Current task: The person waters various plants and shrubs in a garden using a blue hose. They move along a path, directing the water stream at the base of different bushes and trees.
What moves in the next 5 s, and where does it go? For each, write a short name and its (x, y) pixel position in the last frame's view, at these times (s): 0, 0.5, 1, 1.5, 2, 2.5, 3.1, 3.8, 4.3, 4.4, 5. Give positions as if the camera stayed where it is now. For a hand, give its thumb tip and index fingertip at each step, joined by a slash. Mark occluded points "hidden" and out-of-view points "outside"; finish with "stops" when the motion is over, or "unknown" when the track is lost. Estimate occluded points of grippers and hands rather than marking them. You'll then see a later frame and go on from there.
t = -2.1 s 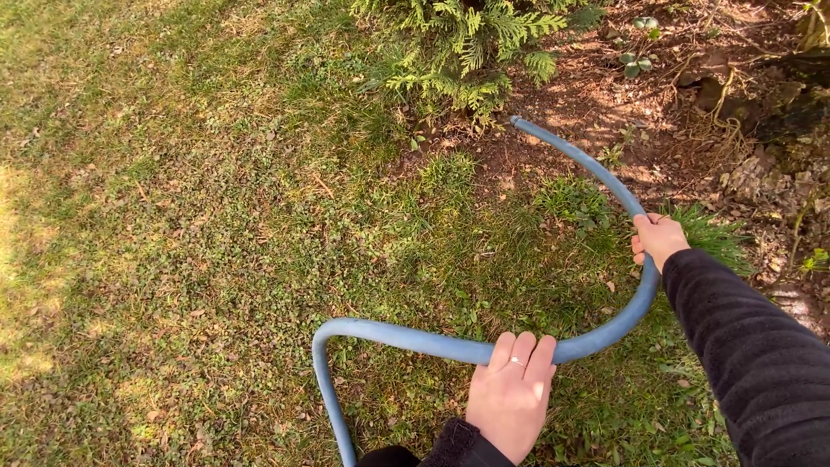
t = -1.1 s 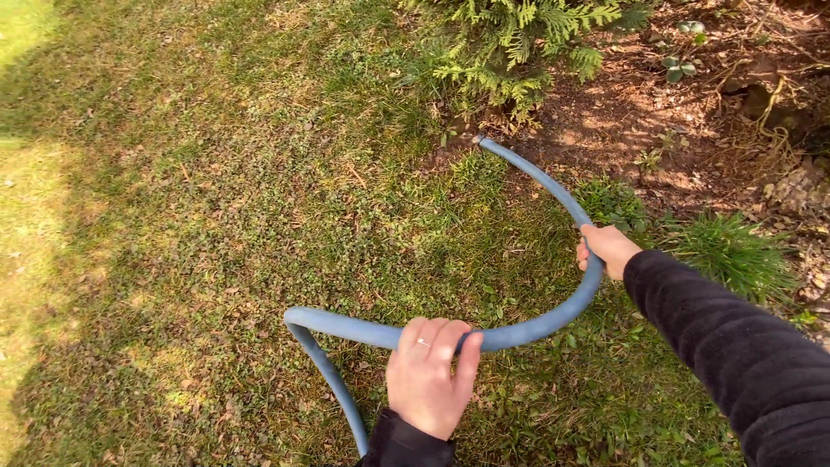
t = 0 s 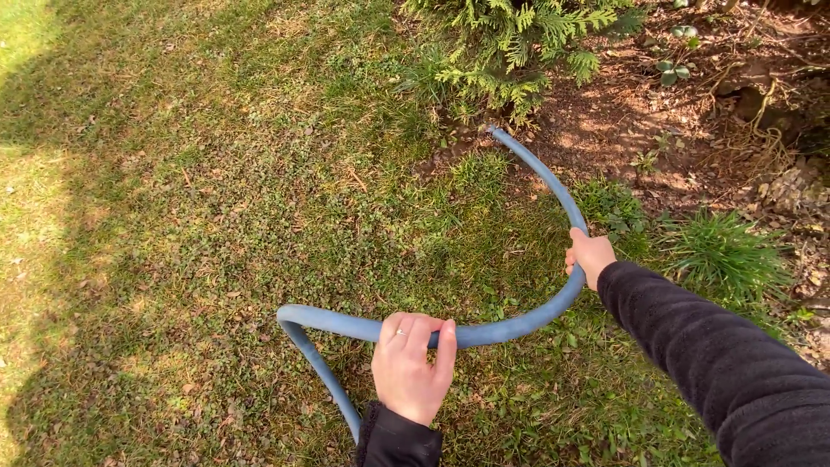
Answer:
blue garden hose: (499, 331) (535, 332) (555, 323) (561, 328) (598, 359) (561, 349) (589, 361) (621, 370) (610, 353) (607, 351) (619, 354)
left hand: (450, 323)/(441, 332) (495, 329)/(486, 328) (520, 328)/(510, 318) (528, 328)/(519, 321) (579, 366)/(566, 356) (532, 354)/(523, 350) (568, 374)/(556, 359) (597, 375)/(586, 362) (585, 361)/(576, 347) (584, 356)/(574, 345) (596, 356)/(587, 345)
right hand: (573, 231)/(569, 244) (608, 227)/(606, 240) (627, 213)/(625, 223) (631, 224)/(628, 237) (635, 231)/(632, 246) (593, 218)/(593, 232) (629, 227)/(626, 240) (678, 239)/(674, 252) (673, 219)/(667, 227) (674, 217)/(669, 226) (688, 229)/(684, 239)

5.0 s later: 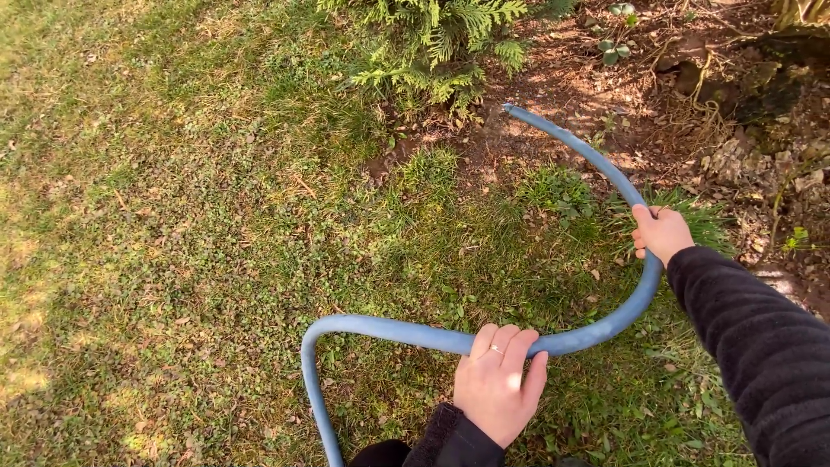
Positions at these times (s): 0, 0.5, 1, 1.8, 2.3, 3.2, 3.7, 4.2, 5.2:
blue garden hose: (573, 340) (567, 339) (564, 338) (514, 346) (525, 443) hidden hidden hidden outside
left hand: (542, 350)/(534, 339) (534, 350)/(526, 339) (531, 349)/(523, 338) (464, 326)/(458, 328) (272, 448)/(263, 382) outside outside outside outside
right hand: (635, 207)/(632, 217) (626, 200)/(623, 207) (614, 205)/(613, 215) (563, 219)/(564, 230) (623, 236)/(619, 249) unknown

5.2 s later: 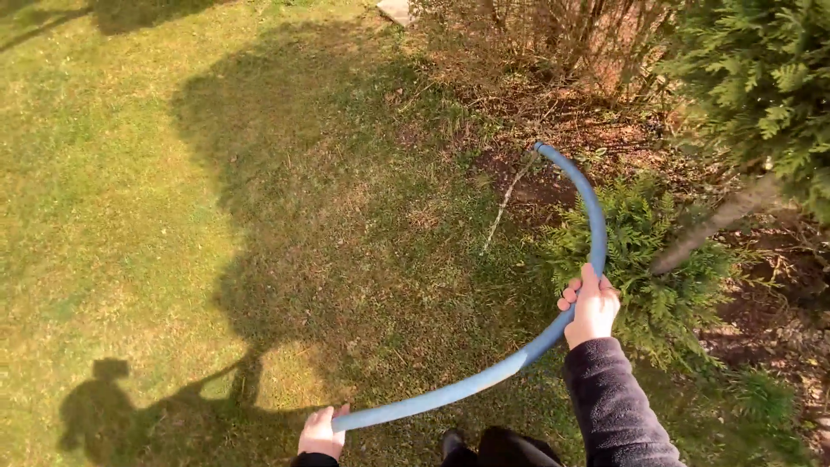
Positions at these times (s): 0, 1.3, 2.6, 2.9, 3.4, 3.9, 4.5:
blue garden hose: (460, 389) (415, 66) (411, 138) (424, 143) (427, 145) (426, 141) (441, 144)
left hand: (348, 408)/(335, 420) outside/(301, 15) (355, 133)/(360, 127) (371, 133)/(376, 128) (377, 137)/(382, 136) (375, 131)/(379, 129) (395, 135)/(398, 129)
right hand: (587, 268)/(584, 273) (542, 72)/(535, 74) (521, 111)/(518, 115) (539, 122)/(537, 126) (543, 120)/(540, 123) (538, 116)/(537, 119) (557, 136)/(554, 138)

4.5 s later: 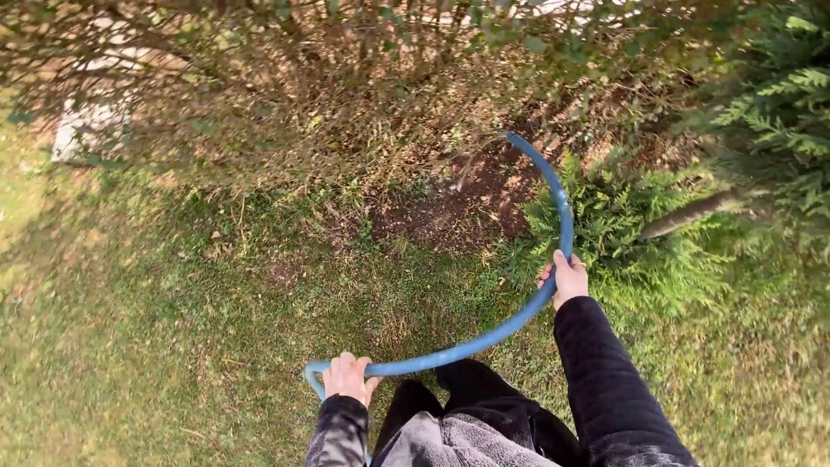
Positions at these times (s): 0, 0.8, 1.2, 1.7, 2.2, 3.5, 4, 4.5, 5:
blue garden hose: (454, 354) (410, 399) (397, 410) (420, 433) (414, 421) (400, 300) (437, 301) (466, 318) (472, 321)
left hand: (378, 379)/(367, 365) (335, 396)/(334, 384) (333, 402)/(328, 392) (338, 417)/(341, 402) (344, 408)/(344, 390) (362, 304)/(360, 294) (393, 294)/(394, 290) (454, 312)/(453, 307) (451, 322)/(464, 314)
right hand: (558, 252)/(557, 256) (537, 338)/(528, 343) (525, 359)/(515, 365) (534, 397)/(525, 404) (506, 390)/(504, 396) (458, 266)/(455, 271) (485, 291)/(486, 293) (504, 305)/(501, 308) (504, 311)/(502, 314)

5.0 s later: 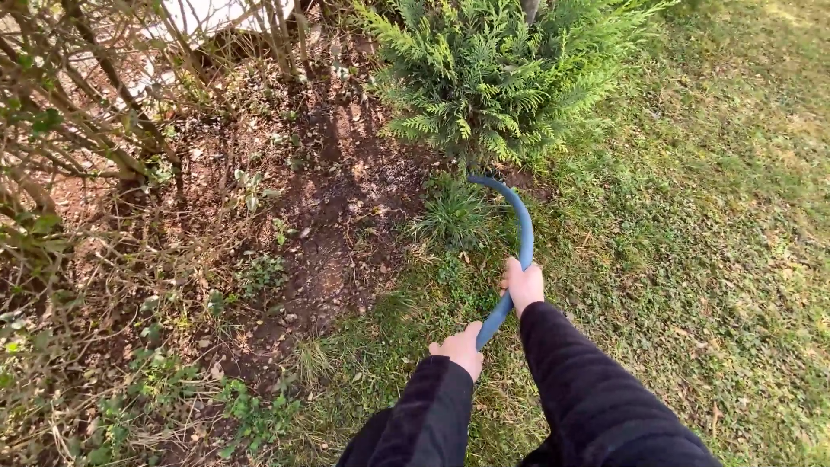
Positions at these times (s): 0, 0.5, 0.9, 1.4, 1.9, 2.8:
blue garden hose: (495, 320) (497, 327) (479, 326) (475, 326) (469, 324) (456, 323)
left hand: (479, 354)/(478, 325) (482, 357)/(482, 328) (467, 357)/(464, 327) (460, 358)/(456, 335) (451, 355)/(450, 331) (429, 358)/(434, 340)
right hand: (510, 261)/(511, 269) (516, 266)/(519, 273) (500, 264)/(500, 273) (500, 259)/(499, 270) (494, 253)/(491, 271) (480, 258)/(479, 268)

